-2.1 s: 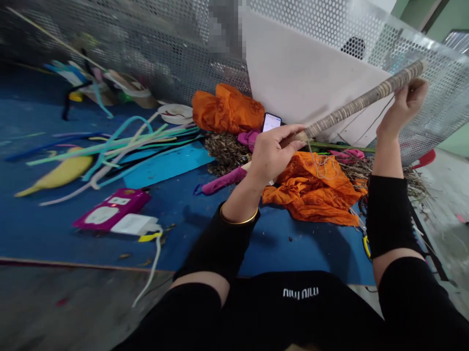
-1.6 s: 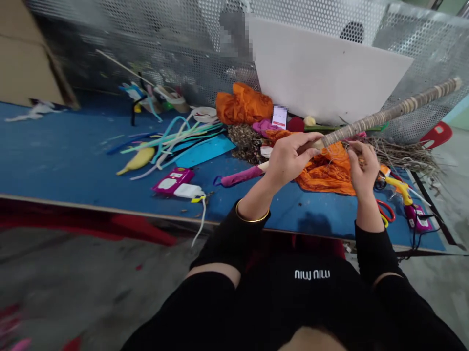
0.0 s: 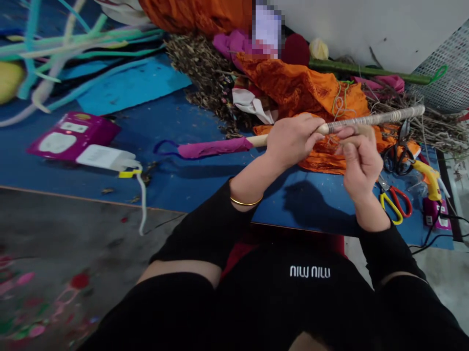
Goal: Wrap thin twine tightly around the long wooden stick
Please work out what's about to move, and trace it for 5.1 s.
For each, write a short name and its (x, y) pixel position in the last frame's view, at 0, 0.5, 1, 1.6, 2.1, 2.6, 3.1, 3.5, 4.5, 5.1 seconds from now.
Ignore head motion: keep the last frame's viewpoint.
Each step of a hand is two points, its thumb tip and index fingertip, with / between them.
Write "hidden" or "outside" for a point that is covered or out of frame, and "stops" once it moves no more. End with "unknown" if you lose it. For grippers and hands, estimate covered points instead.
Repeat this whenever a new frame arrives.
long twine-wrapped wooden stick with pink end: (321, 130) (312, 141) (291, 139) (280, 123) (309, 119) (310, 110) (307, 106) (308, 109) (323, 129) (326, 138)
thin beige twine: (344, 142) (350, 130) (348, 128) (367, 142) (347, 137) (348, 147) (354, 142) (339, 135) (335, 153) (341, 155)
left hand: (323, 134)/(323, 131) (323, 145)/(326, 139) (329, 144)/(334, 139) (307, 127)/(315, 120) (309, 124)/(317, 112) (307, 116)/(313, 100) (307, 110)/(312, 96) (307, 116)/(313, 101) (326, 135)/(332, 123) (327, 140)/(329, 141)
right hand: (349, 145)/(336, 156) (355, 131)/(343, 144) (350, 130)/(338, 142) (426, 115)/(419, 129) (361, 139)/(363, 146) (365, 132)/(369, 135) (389, 126)/(380, 127) (350, 128)/(354, 127) (344, 153)/(334, 167) (351, 154)/(340, 170)

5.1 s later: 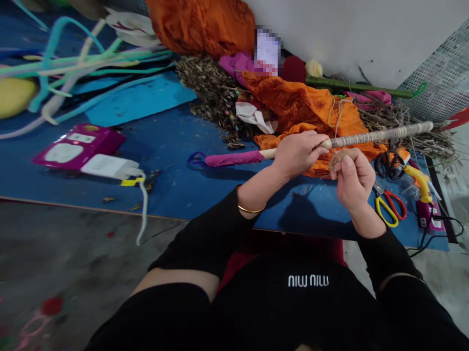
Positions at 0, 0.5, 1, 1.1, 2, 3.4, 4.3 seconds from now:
long twine-wrapped wooden stick with pink end: (322, 145) (310, 151) (295, 151) (295, 151) (295, 134) (318, 142) (316, 150)
thin beige twine: (337, 159) (356, 139) (344, 135) (344, 135) (373, 160) (334, 152) (335, 145)
left hand: (324, 147)/(325, 148) (322, 154)/(323, 152) (323, 155)/(325, 147) (324, 153)/(328, 148) (299, 139)/(306, 134) (321, 148)/(329, 139) (320, 153)/(323, 153)
right hand: (346, 158)/(336, 173) (361, 145)/(348, 156) (345, 142)/(337, 151) (345, 141)/(336, 150) (407, 123)/(401, 138) (346, 145)/(339, 162) (329, 157)/(323, 165)

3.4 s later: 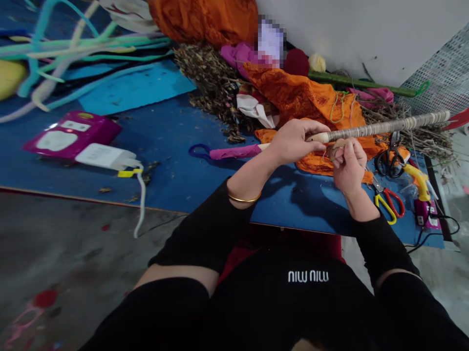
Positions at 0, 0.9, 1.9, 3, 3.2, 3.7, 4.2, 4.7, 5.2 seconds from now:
long twine-wrapped wooden stick with pink end: (320, 138) (317, 146) (315, 146) (300, 145) (283, 135) (300, 129) (316, 132) (321, 136) (323, 138)
thin beige twine: (336, 148) (337, 142) (352, 136) (354, 133) (359, 133) (369, 160) (341, 147) (332, 153) (335, 155)
left hand: (322, 145)/(331, 136) (321, 149)/(324, 150) (322, 149)/(325, 143) (321, 147)/(328, 144) (311, 140)/(320, 135) (302, 134)/(309, 129) (322, 135)/(324, 131) (320, 141)/(327, 135) (321, 141)/(326, 139)
right hand: (348, 141)/(340, 158) (332, 152)/(325, 161) (359, 139)/(348, 151) (355, 131)/(349, 145) (394, 125)/(386, 137) (414, 122)/(397, 136) (322, 148)/(320, 147) (339, 147)/(332, 162) (342, 149)/(334, 166)

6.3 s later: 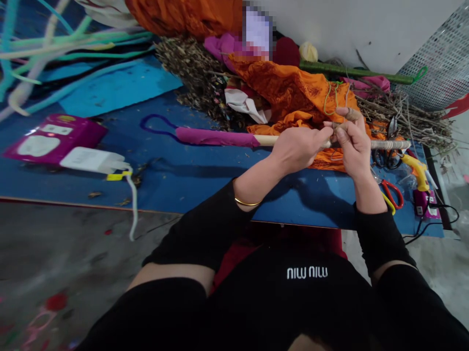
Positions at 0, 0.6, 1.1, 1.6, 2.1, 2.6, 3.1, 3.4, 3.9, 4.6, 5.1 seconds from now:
long twine-wrapped wooden stick with pink end: (297, 142) (285, 124) (305, 119) (313, 121) (318, 130) (313, 133) (307, 140) (300, 141) (300, 133) (310, 126) (313, 124)
thin beige twine: (341, 122) (359, 145) (349, 137) (333, 134) (329, 148) (335, 138) (347, 123) (343, 119) (356, 121) (352, 144) (337, 137)
left hand: (320, 143)/(327, 133) (302, 129)/(310, 122) (309, 122)/(313, 118) (315, 125)/(320, 118) (317, 132)/(321, 130) (316, 136)/(318, 134) (319, 142)/(322, 137) (320, 142)/(325, 129) (313, 136)/(320, 129) (308, 132)/(316, 124) (314, 129)/(324, 121)
right hand: (338, 129)/(334, 141) (409, 110)/(397, 123) (378, 124)/(385, 120) (330, 142)/(323, 150) (335, 138)/(328, 154) (334, 143)/(325, 153) (343, 132)/(333, 141) (338, 134)/(330, 142) (394, 111)/(383, 122) (373, 129)/(378, 133) (334, 138)/(328, 150)

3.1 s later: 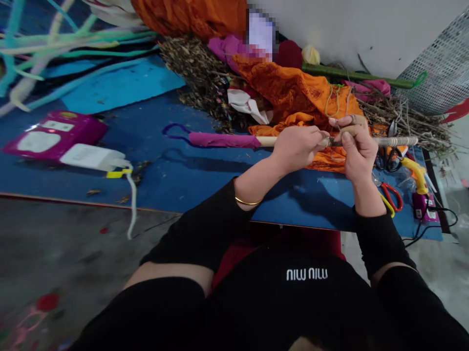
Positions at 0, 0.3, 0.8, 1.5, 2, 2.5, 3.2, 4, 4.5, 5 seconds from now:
long twine-wrapped wooden stick with pink end: (308, 141) (302, 142) (301, 134) (311, 128) (314, 126) (321, 133) (319, 140) (309, 145) (300, 141) (286, 126)
thin beige twine: (349, 125) (344, 121) (357, 124) (352, 146) (338, 139) (338, 145) (336, 140) (345, 127) (347, 126) (369, 125)
left hand: (319, 144)/(323, 139) (321, 144)/(326, 131) (314, 138)/(321, 131) (310, 134)/(318, 125) (315, 131)/(325, 123) (322, 138)/(327, 122) (320, 142)/(325, 140) (321, 147)/(325, 139) (323, 144)/(325, 141) (297, 129)/(307, 122)
right hand: (344, 134)/(334, 142) (339, 136)/(331, 143) (395, 115)/(384, 125) (373, 132)/(378, 136) (335, 140)/(329, 151) (348, 134)/(343, 158) (339, 140)/(329, 157) (344, 129)/(336, 144) (352, 127)/(344, 140) (431, 125)/(424, 131)

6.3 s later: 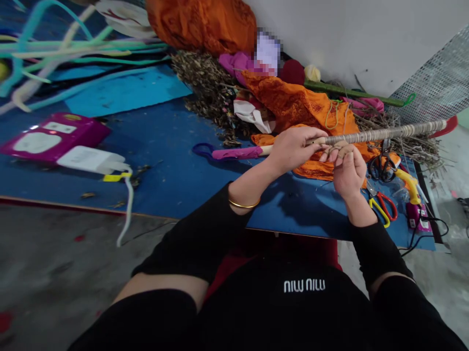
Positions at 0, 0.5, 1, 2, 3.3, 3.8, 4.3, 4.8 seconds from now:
long twine-wrapped wooden stick with pink end: (318, 143) (322, 146) (324, 142) (325, 151) (317, 155) (314, 157) (303, 157) (294, 157)
thin beige twine: (337, 149) (339, 153) (343, 154) (342, 159) (339, 149) (338, 148) (336, 145) (344, 142)
left hand: (319, 145)/(328, 140) (322, 148)/(327, 137) (323, 145)/(326, 139) (325, 153)/(326, 150) (320, 155)/(322, 156) (318, 157)/(319, 161) (317, 160)/(320, 156) (322, 162)/(324, 154)
right hand: (347, 151)/(337, 165) (359, 143)/(346, 161) (373, 134)/(355, 158) (355, 137)/(350, 154) (342, 140)/(354, 148) (338, 144)/(354, 149) (341, 139)/(350, 145) (343, 138)/(338, 149)

